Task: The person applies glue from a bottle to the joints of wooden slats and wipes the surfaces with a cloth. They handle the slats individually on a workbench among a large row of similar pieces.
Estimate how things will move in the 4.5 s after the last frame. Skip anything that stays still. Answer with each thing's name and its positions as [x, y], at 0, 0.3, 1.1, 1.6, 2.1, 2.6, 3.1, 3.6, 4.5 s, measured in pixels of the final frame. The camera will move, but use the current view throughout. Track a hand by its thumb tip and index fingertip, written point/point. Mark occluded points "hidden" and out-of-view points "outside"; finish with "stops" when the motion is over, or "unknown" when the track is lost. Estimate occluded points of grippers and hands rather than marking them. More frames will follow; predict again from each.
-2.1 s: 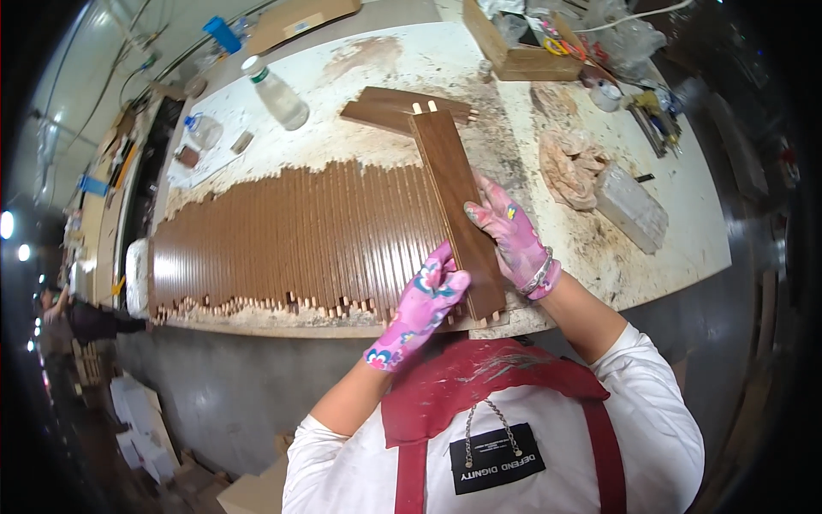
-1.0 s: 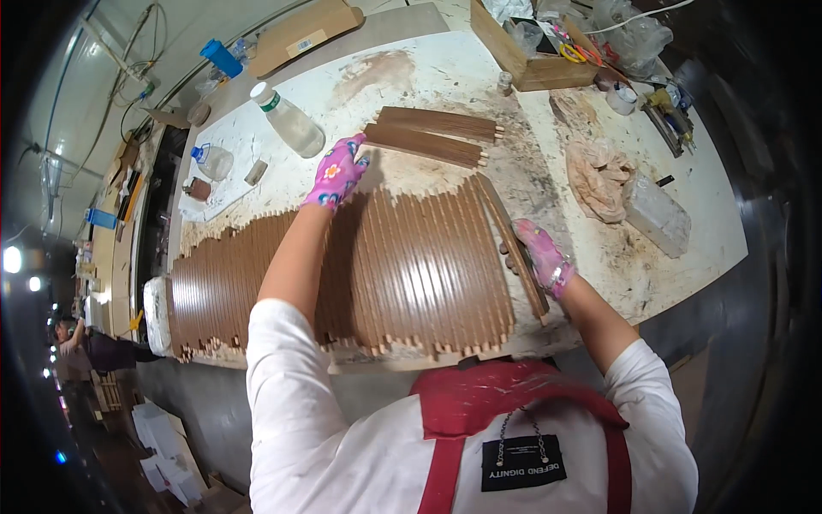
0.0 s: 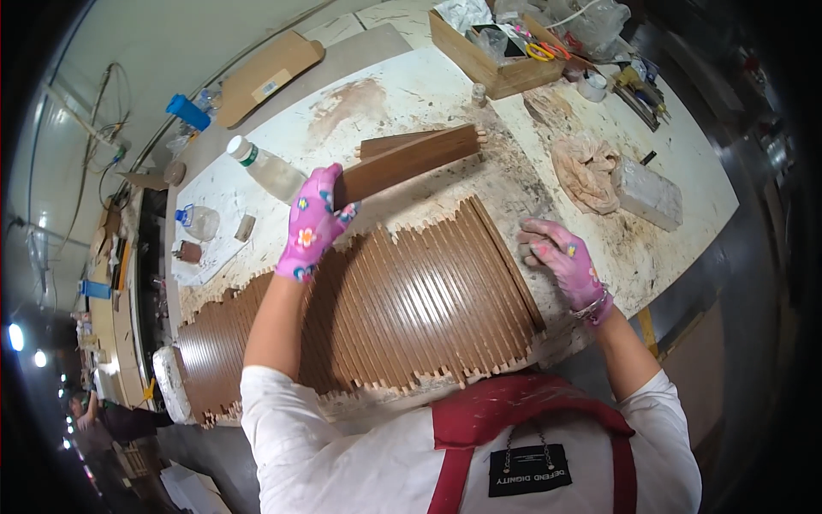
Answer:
brown wooden slat with dowels: [408, 162] [458, 229] [368, 323] [275, 349] [264, 374] [170, 376] [170, 383] [164, 394] [182, 404]
small sanding block: [244, 227] [244, 227] [244, 227] [244, 227] [244, 227] [244, 227] [218, 220] [164, 360] [150, 351]
left hand: [352, 204]/[338, 167] [391, 292]/[357, 260] [325, 381]/[303, 362] [257, 385]/[245, 370] [237, 415]/[244, 380] [185, 378]/[198, 362] [181, 382]/[195, 376] [181, 387]/[189, 357] [191, 402]/[216, 374]
right hand: [532, 248]/[524, 222] [524, 213]/[501, 202] [441, 258]/[423, 243] [339, 302]/[312, 275] [272, 325]/[266, 318] [264, 213]/[240, 203] [225, 228]/[226, 209] [171, 371]/[159, 344] [168, 350]/[141, 349]

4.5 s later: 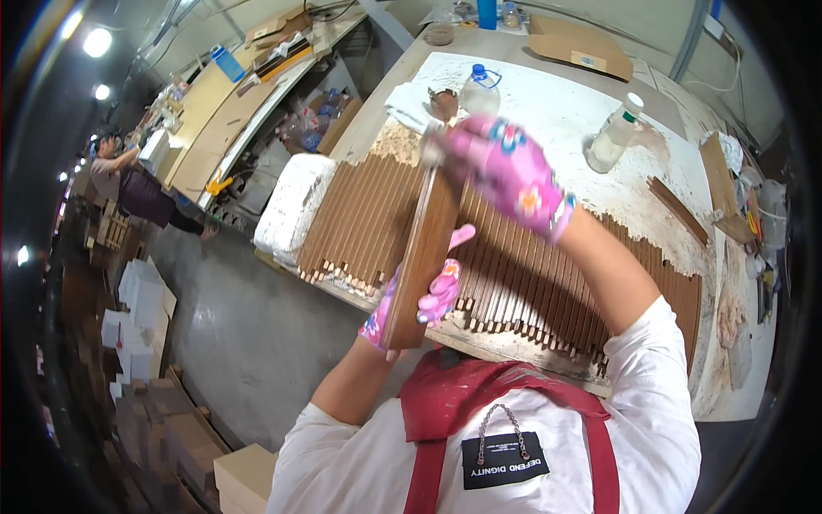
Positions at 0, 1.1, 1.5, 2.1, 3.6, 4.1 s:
brown wooden slat with dowels: [426, 247] [410, 199] [440, 212] [468, 201] [684, 329] [690, 327]
small sanding block: [437, 148] [519, 150] [491, 215] [606, 288] [687, 336] [689, 341]
left hand: [409, 250]/[469, 244] [403, 189]/[397, 180] [424, 197]/[435, 195] [483, 210]/[509, 197] [681, 383]/[690, 364] [680, 381]/[692, 355]
right hand: [463, 171]/[435, 133] [524, 164]/[524, 130] [500, 239]/[495, 191] [606, 307]/[602, 280] [694, 337]/[687, 326] [699, 343]/[691, 332]

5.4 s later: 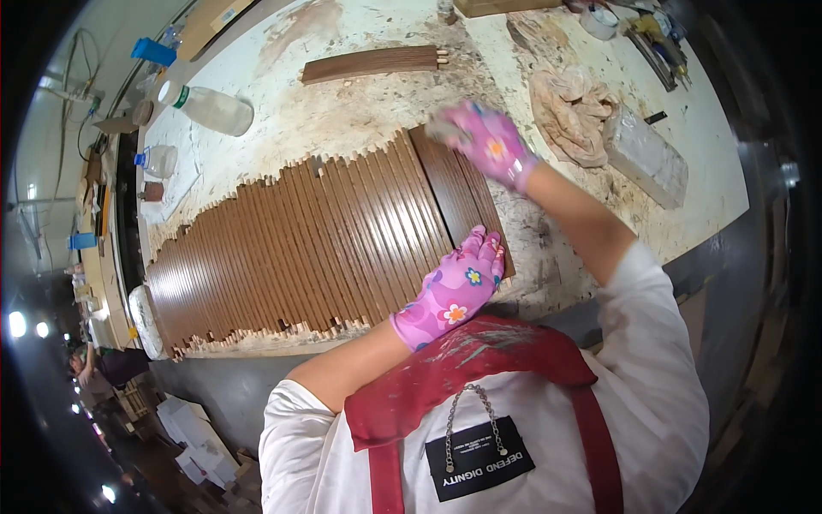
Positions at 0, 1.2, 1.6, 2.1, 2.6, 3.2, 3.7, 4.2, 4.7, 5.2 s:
brown wooden slat with dowels: [479, 195] [483, 201] [483, 201] [484, 203] [460, 206] [467, 209] [458, 203] [464, 200] [482, 186] [449, 227]
small sanding block: [443, 130] [560, 234] [513, 176] [552, 234] [525, 247] [512, 276] [512, 269] [520, 268] [557, 259] [561, 240]
left hand: [484, 270]/[491, 246] [444, 298]/[454, 267] [486, 319]/[489, 273] [498, 224]/[504, 209] [474, 219]/[477, 208] [466, 211]/[480, 203] [479, 204]/[477, 195] [470, 221]/[482, 206] [483, 196]/[495, 175] [470, 189]/[465, 177]
right hand: [441, 137]/[441, 113] [554, 248]/[558, 216] [505, 192]/[514, 160] [555, 239]/[555, 218] [529, 258]/[532, 235] [521, 280]/[518, 258] [523, 270]/[519, 255] [523, 287]/[521, 260] [574, 267]/[560, 246] [578, 248]/[571, 218]

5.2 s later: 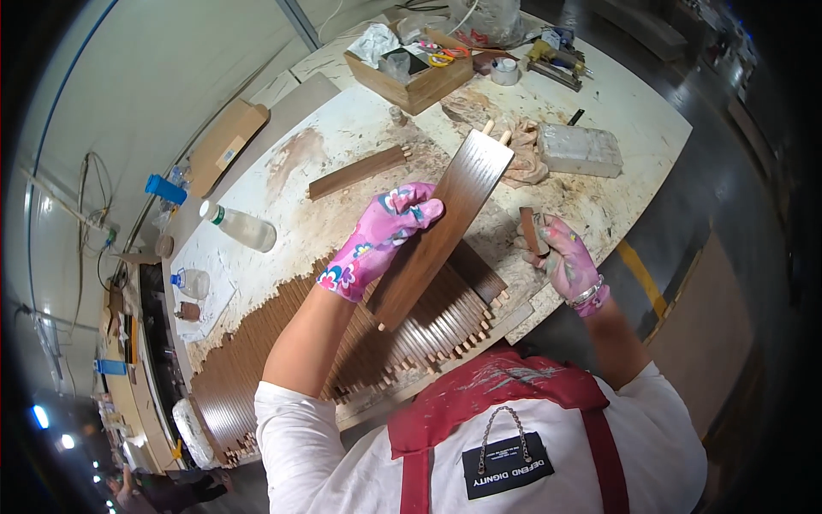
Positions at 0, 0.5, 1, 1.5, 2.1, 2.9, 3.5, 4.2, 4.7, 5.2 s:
brown wooden slat with dowels: [441, 231] [409, 255] [379, 291] [378, 332] [498, 276] [532, 224] [520, 217] [554, 209] [556, 203] [549, 222]
small sanding block: [532, 231] [505, 238] [485, 232] [459, 189] [437, 180] stops
thin black blade: [575, 117] [575, 117] [575, 117] [575, 117] [575, 117] [575, 117] [575, 117] [568, 124] [562, 116] [623, 160]
left hand: [442, 203]/[439, 203] [400, 236]/[402, 233] [360, 274]/[363, 258] [367, 318]/[370, 305] [508, 245]/[498, 255] [528, 246]/[538, 197] [515, 233]/[535, 190] [562, 218]/[574, 210] [556, 209]/[567, 187] [545, 233]/[563, 219]
right hand: [544, 228]/[532, 214] [516, 230]/[502, 224] [494, 223]/[483, 221] [457, 177]/[460, 169] [540, 233]/[518, 221] [583, 221]/[570, 204] [583, 211]/[572, 213] [572, 114]/[570, 116] [573, 119]/[573, 118] [626, 160]/[620, 164]

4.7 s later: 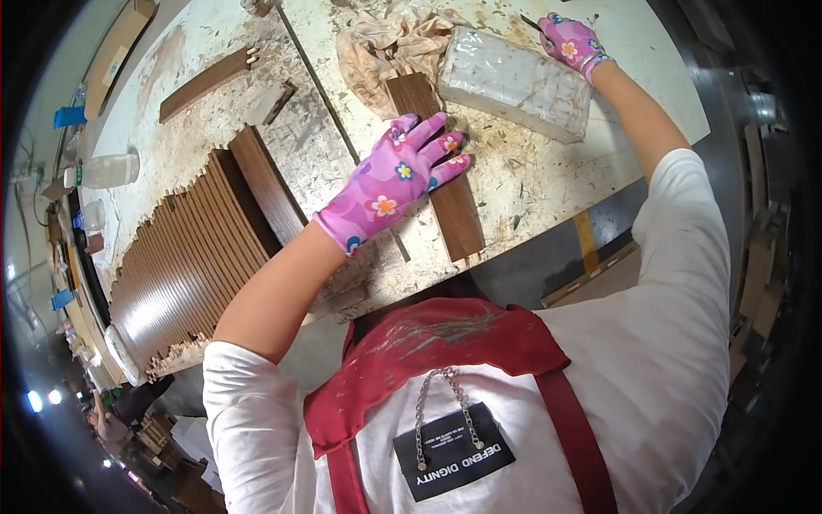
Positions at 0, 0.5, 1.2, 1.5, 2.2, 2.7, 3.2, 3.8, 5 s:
brown wooden slat with dowels: [437, 167] [427, 183] [436, 215] [438, 215] [440, 225] [437, 226] [438, 226] hidden [476, 201]
thin black blade: [532, 23] [590, 135] [495, 235] [482, 245] [472, 255] [465, 256] [480, 252] [472, 270] [541, 77]
left hand: [433, 176]/[468, 144] [415, 197]/[452, 182] [464, 202]/[462, 166] [459, 177]/[461, 139] [463, 192]/[475, 164] stops
right hand: [546, 33]/[547, 32] [594, 138]/[584, 135] [504, 246]/[499, 236] [492, 259]/[476, 235] [485, 270]/[471, 243] [482, 267]/[472, 251] [481, 267]/[475, 252] [463, 279]/[464, 275] [583, 105]/[582, 69]

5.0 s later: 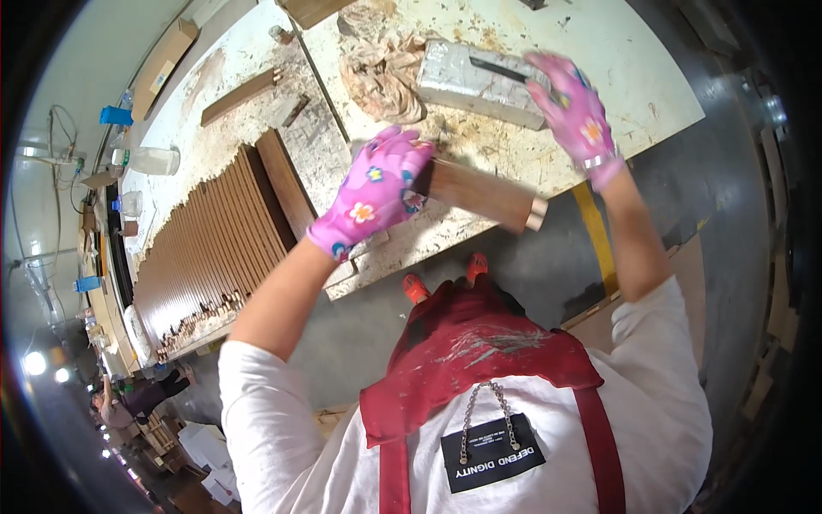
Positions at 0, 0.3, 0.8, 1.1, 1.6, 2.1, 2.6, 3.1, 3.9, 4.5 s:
brown wooden slat with dowels: [450, 182] [443, 180] [386, 209] [373, 200] [386, 198] [398, 202] [415, 197] [407, 193] [433, 187] [445, 190]
left hand: [415, 189]/[425, 147] [412, 224]/[389, 171] [332, 165]/[342, 141] [337, 141]/[355, 135] [358, 163]/[368, 146] [349, 171]/[360, 126] [332, 178]/[338, 159] [364, 213]/[370, 188] [417, 233]/[420, 205] [427, 171]/[429, 159]
right hand: [531, 84]/[531, 56] [477, 178]/[476, 144] [408, 184]/[423, 128] [416, 169]/[415, 130] [438, 169]/[430, 138] [436, 173]/[425, 142] [461, 158]/[443, 130] [474, 165]/[454, 155] [483, 172]/[453, 141] [499, 168]/[482, 145]

